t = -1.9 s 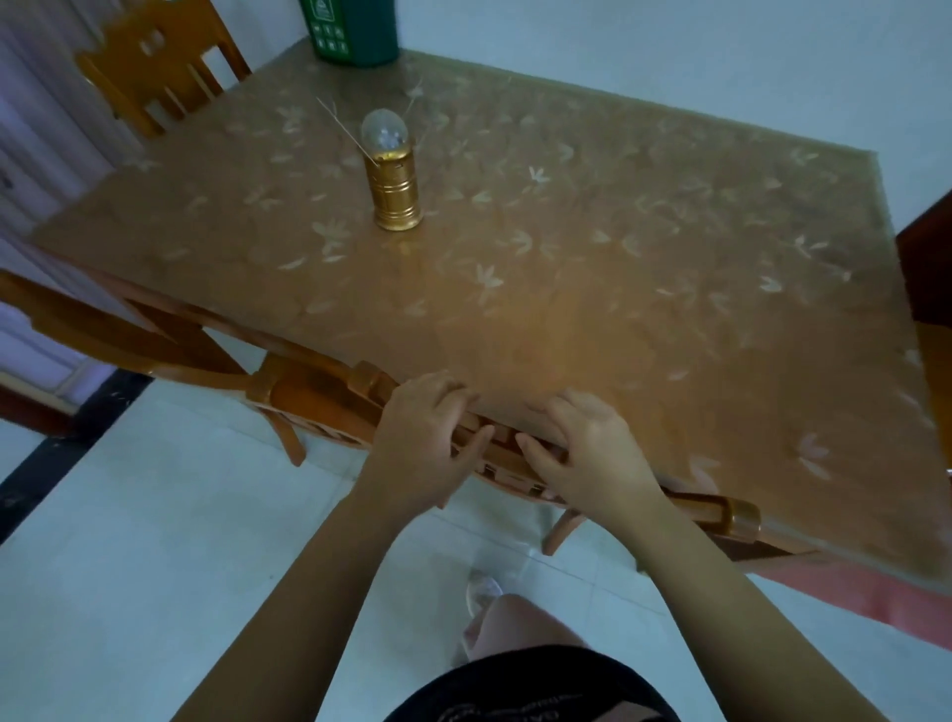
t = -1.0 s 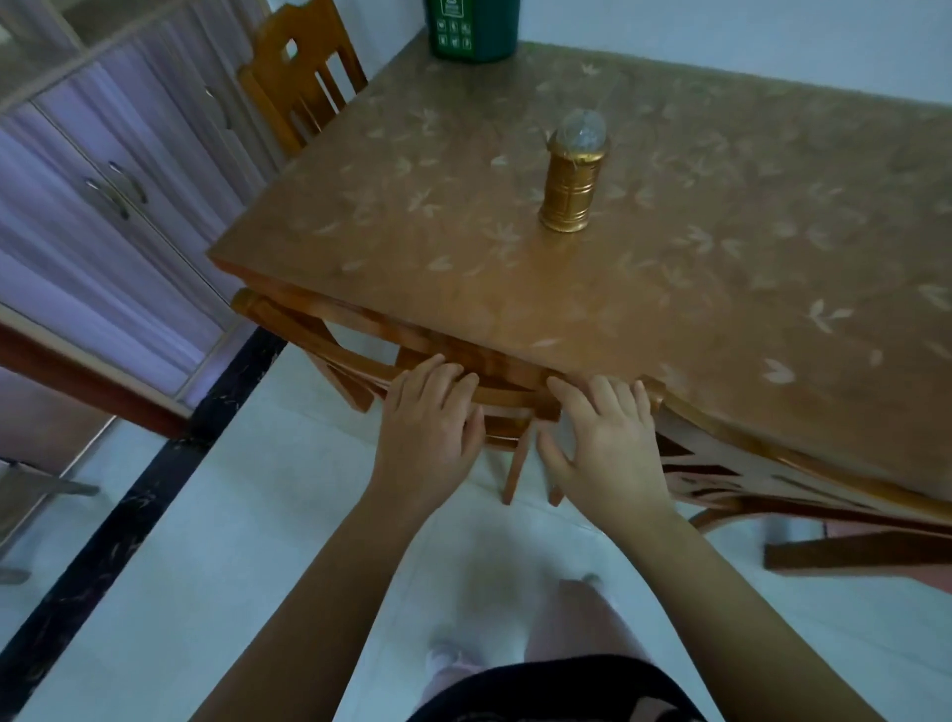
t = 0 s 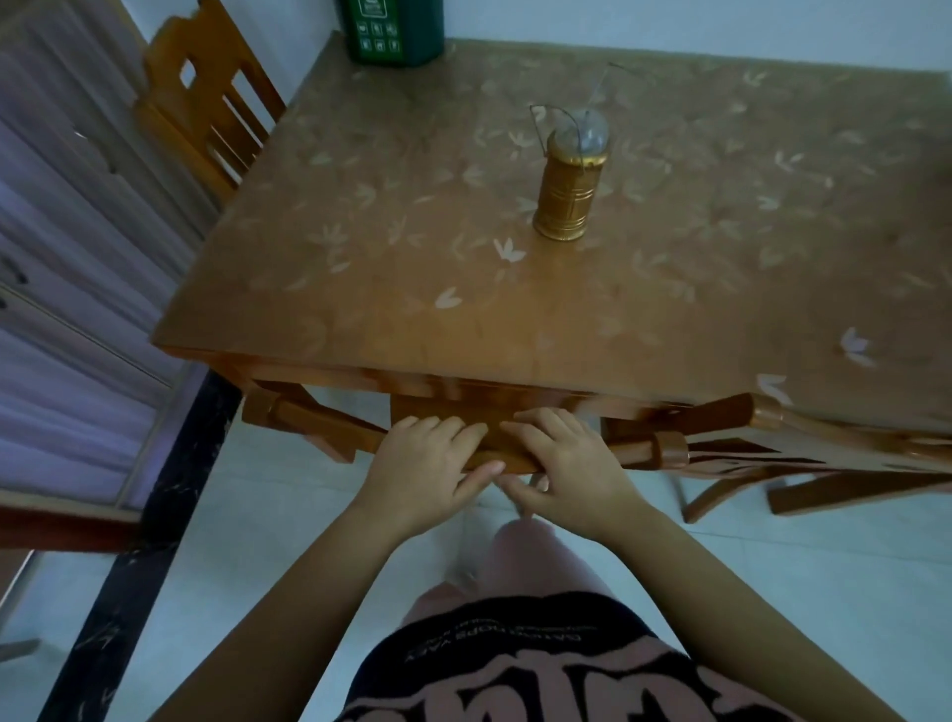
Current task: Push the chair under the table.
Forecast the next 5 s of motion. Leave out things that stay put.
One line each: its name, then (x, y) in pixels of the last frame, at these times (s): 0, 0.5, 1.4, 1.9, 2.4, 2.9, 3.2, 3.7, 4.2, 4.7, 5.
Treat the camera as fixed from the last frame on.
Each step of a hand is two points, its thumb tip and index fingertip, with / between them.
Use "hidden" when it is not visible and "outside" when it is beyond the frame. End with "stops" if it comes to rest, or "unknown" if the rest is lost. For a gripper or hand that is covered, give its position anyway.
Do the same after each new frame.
wooden slat-back chair: (488, 444) (484, 450) (520, 448) (525, 426) (516, 428) (517, 429) (450, 432) stops
left hand: (501, 461)/(476, 439) (483, 473)/(477, 451) (526, 486)/(518, 477) (529, 452)/(519, 441) (525, 451)/(521, 438) (526, 448)/(515, 406) (530, 408)/(517, 367) (832, 577)/(827, 517) outside outside outside
right hand: (494, 475)/(506, 434) (482, 471)/(488, 450) (513, 486)/(520, 464) (515, 452)/(521, 435) (513, 452)/(515, 433) (527, 457)/(529, 413) (600, 427)/(603, 386) (931, 617)/outside outside outside outside

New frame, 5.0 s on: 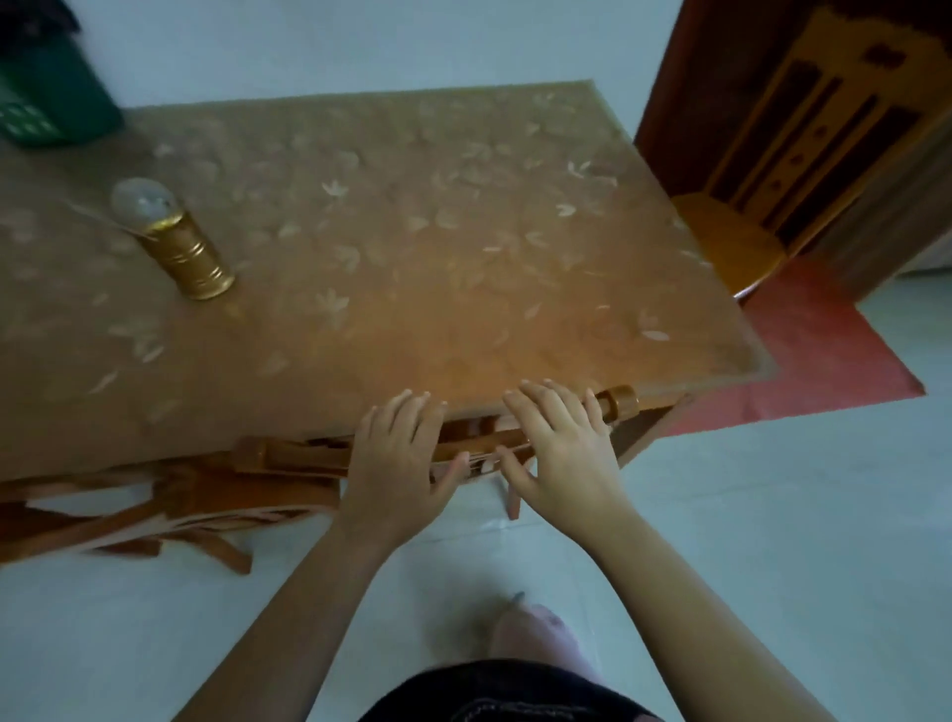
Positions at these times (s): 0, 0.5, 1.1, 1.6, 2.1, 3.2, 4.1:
wooden slat-back chair: (473, 450) (448, 454) (447, 452) (437, 480) (445, 487) (378, 492) (378, 492)
left hand: (459, 452)/(437, 414) (440, 462)/(423, 439) (446, 461)/(443, 442) (432, 492)/(436, 477) (443, 498)/(441, 487) (717, 451)/(682, 411) outside
right hand: (505, 451)/(513, 400) (463, 467)/(469, 437) (453, 457)/(457, 435) (442, 494)/(452, 472) (450, 499)/(461, 477) (738, 461)/(744, 412) outside

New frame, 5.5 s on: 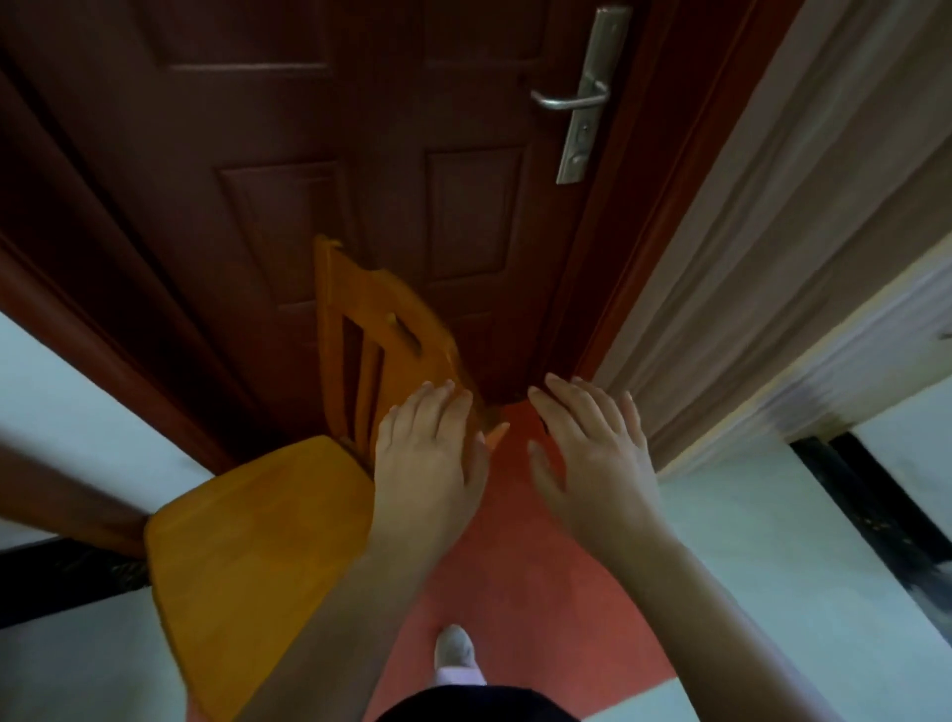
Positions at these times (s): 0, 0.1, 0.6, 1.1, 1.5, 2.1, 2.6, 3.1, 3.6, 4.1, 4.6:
wooden slat-back chair: (342, 447) (342, 447) (342, 447) (342, 447) (360, 438) (359, 455) (346, 466) (349, 462) (345, 460) (345, 480) (274, 553)
left hand: (474, 439)/(460, 400) (461, 398)/(448, 364) (443, 331)/(413, 312) (457, 328)/(425, 325) (439, 327)/(408, 322) (433, 335)/(407, 335) (428, 334)/(409, 340) (425, 340)/(412, 345) (426, 334)/(411, 341) (438, 362)/(431, 367) (348, 440)/(338, 439)
right hand: (532, 445)/(536, 395) (517, 402)/(519, 354) (465, 302)/(443, 271) (456, 298)/(418, 281) (428, 310)/(393, 312) (420, 318)/(403, 330) (415, 314)/(404, 321) (417, 317)/(407, 317) (418, 317)/(408, 317) (426, 335)/(415, 340) (343, 396)/(336, 399)

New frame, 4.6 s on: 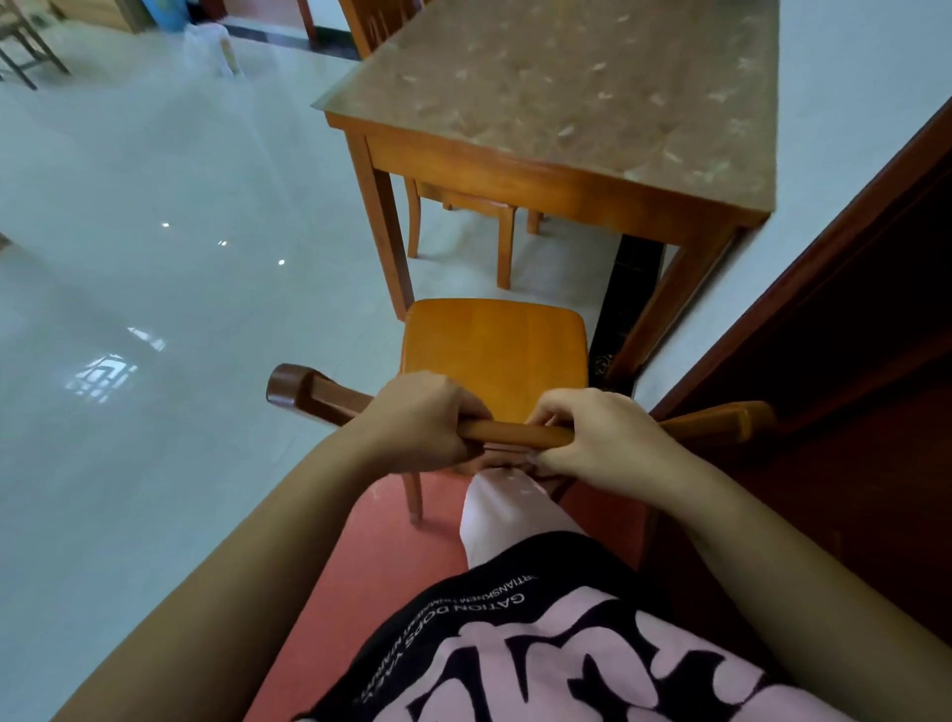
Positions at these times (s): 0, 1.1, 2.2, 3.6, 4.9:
wooden slat-back chair: (506, 409) (540, 356) (570, 290) (562, 275) (572, 277)
left hand: (475, 439)/(487, 434) (486, 314)/(491, 320) (540, 215)/(545, 223) (558, 186)/(570, 184) (558, 193)/(562, 174)
right hand: (521, 451)/(518, 439) (522, 329)/(514, 309) (573, 228)/(567, 211) (588, 192)/(587, 179) (597, 193)/(588, 182)

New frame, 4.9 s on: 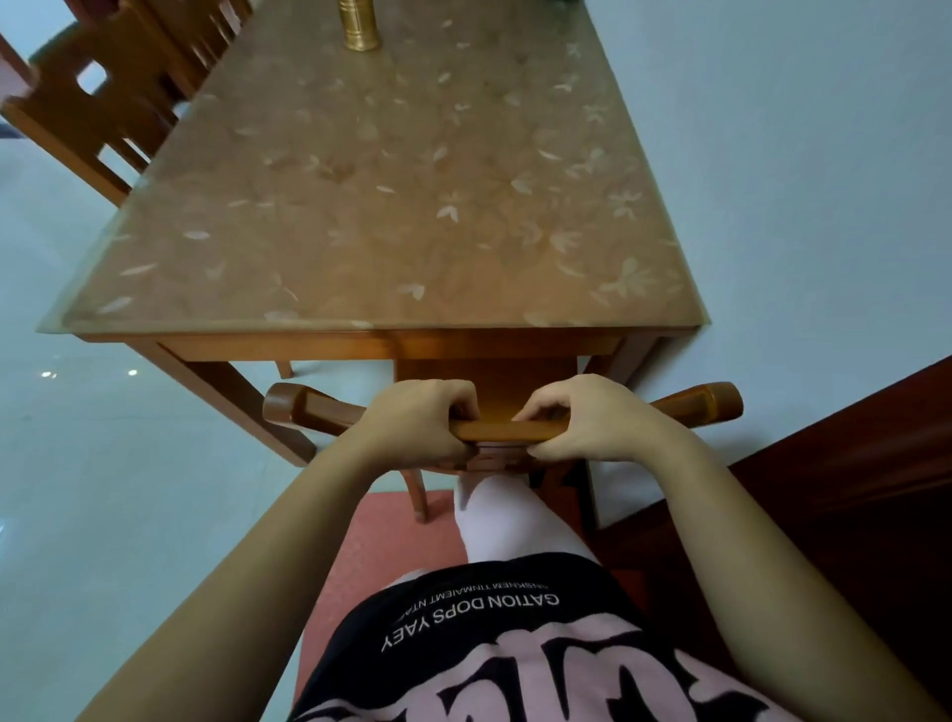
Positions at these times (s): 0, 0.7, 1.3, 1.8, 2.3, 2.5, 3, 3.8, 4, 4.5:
wooden slat-back chair: (498, 427) (504, 393) (517, 358) (519, 357) (517, 365) (513, 368) (488, 376) (488, 376) (488, 376) hidden
left hand: (470, 447)/(468, 428) (476, 397)/(480, 384) (498, 339)/(498, 327) (504, 335)/(502, 324) (496, 331)/(489, 320) (495, 333)/(482, 322) (446, 353)/(432, 322) outside outside outside
right hand: (530, 452)/(510, 430) (533, 406)/(508, 385) (551, 343)/(524, 326) (552, 339)/(528, 324) (548, 328)/(538, 314) (553, 330)/(546, 308) (539, 323)/(535, 289) outside outside outside

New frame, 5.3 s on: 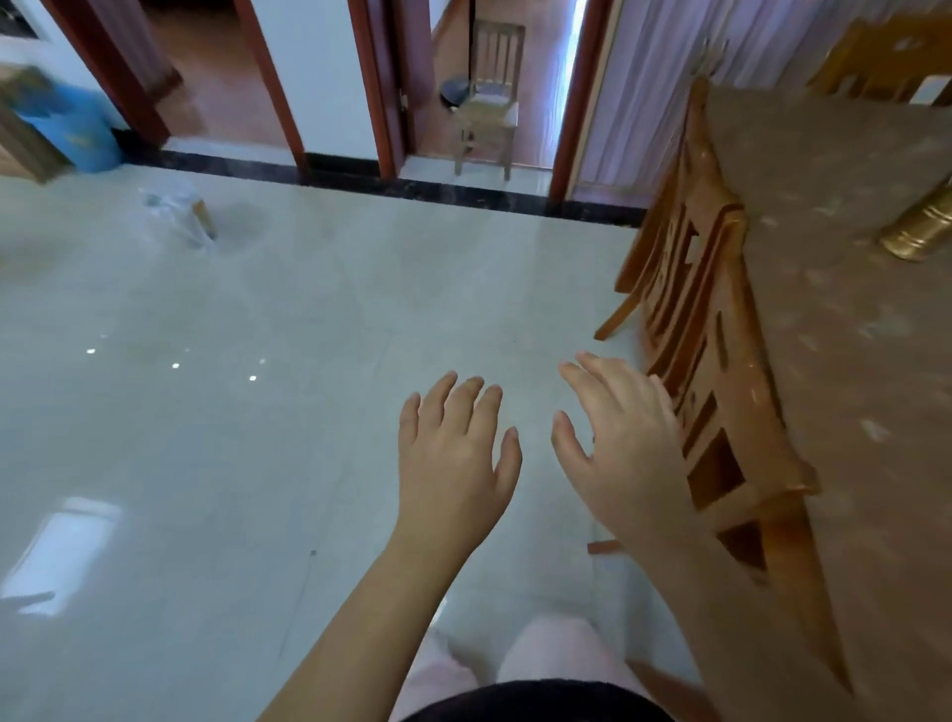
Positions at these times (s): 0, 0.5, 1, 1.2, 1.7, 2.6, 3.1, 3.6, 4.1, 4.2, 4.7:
left hand: (503, 423)/(485, 393) (510, 210)/(504, 200) (529, 91)/(530, 72) (521, 42)/(523, 30) outside outside outside (895, 6)/outside (918, 29)/(948, 25) (918, 28)/(947, 27) (910, 33)/(918, 38)
right hand: (563, 416)/(570, 374) (541, 216)/(558, 191) (558, 84)/(573, 65) (546, 36)/(561, 24) (612, 12)/(628, 1) outside outside (907, 1)/(932, 5) (921, 16)/(940, 28) (916, 22)/(932, 31) (908, 29)/(913, 39)

